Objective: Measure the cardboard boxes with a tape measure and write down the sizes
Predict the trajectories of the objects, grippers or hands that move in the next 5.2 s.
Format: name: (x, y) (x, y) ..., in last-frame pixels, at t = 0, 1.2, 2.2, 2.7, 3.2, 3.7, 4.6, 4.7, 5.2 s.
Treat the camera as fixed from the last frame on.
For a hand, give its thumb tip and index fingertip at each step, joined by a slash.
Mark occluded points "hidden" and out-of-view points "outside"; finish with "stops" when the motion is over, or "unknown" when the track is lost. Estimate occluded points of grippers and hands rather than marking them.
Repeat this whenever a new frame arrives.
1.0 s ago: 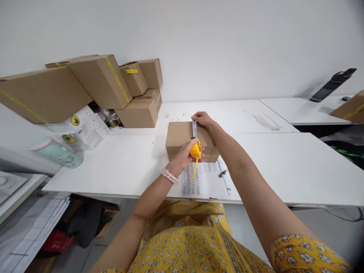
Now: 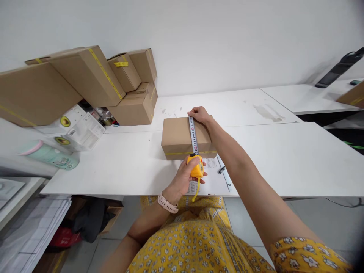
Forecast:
yellow tape measure: (196, 166) (174, 167) (185, 181) (180, 186) (178, 201) (188, 204) (180, 144) (182, 138) (194, 126)
cardboard box with yellow tape stripe: (187, 137) (187, 131) (186, 130) (186, 133) (186, 149) (186, 149) (188, 147) (189, 141) (198, 132)
left hand: (199, 159)/(201, 161) (178, 167)/(175, 154) (191, 181)/(189, 172) (184, 189)/(183, 172) (185, 214)/(181, 186) (196, 224)/(187, 181) (187, 164)/(186, 140) (189, 158)/(187, 135) (201, 146)/(199, 123)
right hand: (188, 114)/(191, 116) (208, 114)/(202, 116) (199, 117)/(188, 112) (195, 119)/(193, 112) (208, 163)/(207, 153) (208, 187)/(207, 194) (216, 171)/(217, 163) (216, 170)/(217, 163) (219, 170)/(219, 164)

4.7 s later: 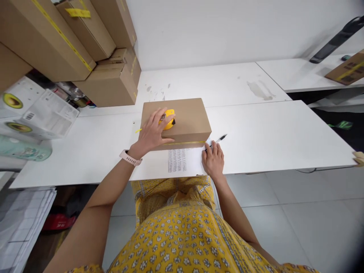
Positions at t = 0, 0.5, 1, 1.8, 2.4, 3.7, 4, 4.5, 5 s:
yellow tape measure: (168, 119) (182, 104) (174, 114) stops
cardboard box with yellow tape stripe: (176, 123) (187, 112) (180, 118) stops
black and clear pen: (218, 140) (218, 140) (229, 146) (209, 154) (217, 154) (215, 150) (213, 148) (218, 148) (227, 150)
left hand: (176, 141)/(174, 116) (189, 128)/(187, 102) (190, 161)/(194, 146) (197, 180)/(195, 157) (195, 177)/(195, 160) (194, 176)/(194, 162) stops
right hand: (204, 152)/(205, 144) (207, 151)/(208, 145) (225, 154)/(225, 147) (219, 148)/(206, 154) (208, 150)/(209, 148) (200, 151)/(203, 156) (199, 150)/(203, 155) (204, 149)/(207, 154) (215, 146)/(218, 152)

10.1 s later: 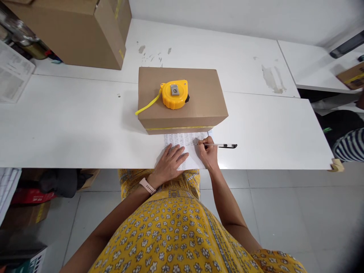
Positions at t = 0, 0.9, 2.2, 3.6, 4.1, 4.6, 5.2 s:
yellow tape measure: (175, 94) (175, 94) (176, 92) (115, 90) (120, 83) (118, 78) (179, 161)
black and clear pen: (218, 145) (218, 144) (222, 150) (228, 170) stops
left hand: (188, 169)/(188, 155) (187, 169)/(187, 154) (181, 106)/(180, 85) (116, 84)/(117, 83) (118, 75)/(120, 75) (119, 69)/(123, 76) (184, 168)/(185, 152)
right hand: (199, 142)/(202, 146) (200, 141)/(202, 146) (231, 145)/(227, 135) (221, 88)/(223, 87) (214, 89)/(213, 94) unknown

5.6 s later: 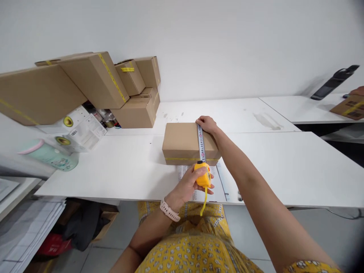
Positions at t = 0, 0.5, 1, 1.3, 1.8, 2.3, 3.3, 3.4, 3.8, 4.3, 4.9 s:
yellow tape measure: (202, 174) (199, 178) (161, 163) (161, 149) (193, 175) (195, 182) (191, 185) (189, 188) (190, 190) (193, 208) (178, 149)
cardboard box with yellow tape stripe: (191, 143) (191, 143) (192, 144) (192, 140) (190, 131) (190, 132) (189, 134) (188, 139) stops
black and clear pen: (239, 195) (239, 195) (239, 195) (239, 195) (239, 195) (239, 195) (239, 195) (239, 195) (239, 195) (239, 195) (242, 181)
left hand: (206, 167)/(208, 168) (204, 175)/(201, 171) (166, 161)/(162, 154) (168, 149)/(162, 141) (200, 178)/(195, 167) (201, 185)/(196, 173) (198, 194)/(192, 176) (196, 198)/(190, 179) (196, 203)/(192, 182) (200, 226)/(193, 189) (185, 161)/(178, 141)
right hand: (197, 122)/(198, 125) (206, 111)/(203, 118) (219, 146)/(217, 138) (213, 121)/(216, 127) (210, 112)/(212, 118) (201, 111)/(209, 119) (204, 111)/(208, 120) (204, 117)/(209, 125) (207, 142)/(207, 149) (223, 173)/(221, 173) (240, 178)/(246, 175)

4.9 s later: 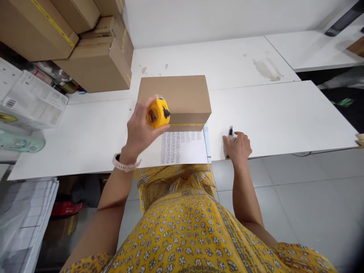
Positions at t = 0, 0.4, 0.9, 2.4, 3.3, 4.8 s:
yellow tape measure: (158, 113) (156, 98) stops
black and clear pen: (230, 140) (241, 146) (221, 147) (215, 138) stops
left hand: (169, 126)/(157, 101) (173, 122)/(171, 110) (194, 169)/(195, 150) (194, 165)/(195, 150) stops
right hand: (228, 137)/(234, 133) (241, 138)/(237, 133) (222, 136)/(207, 142) (196, 136)/(201, 140) stops

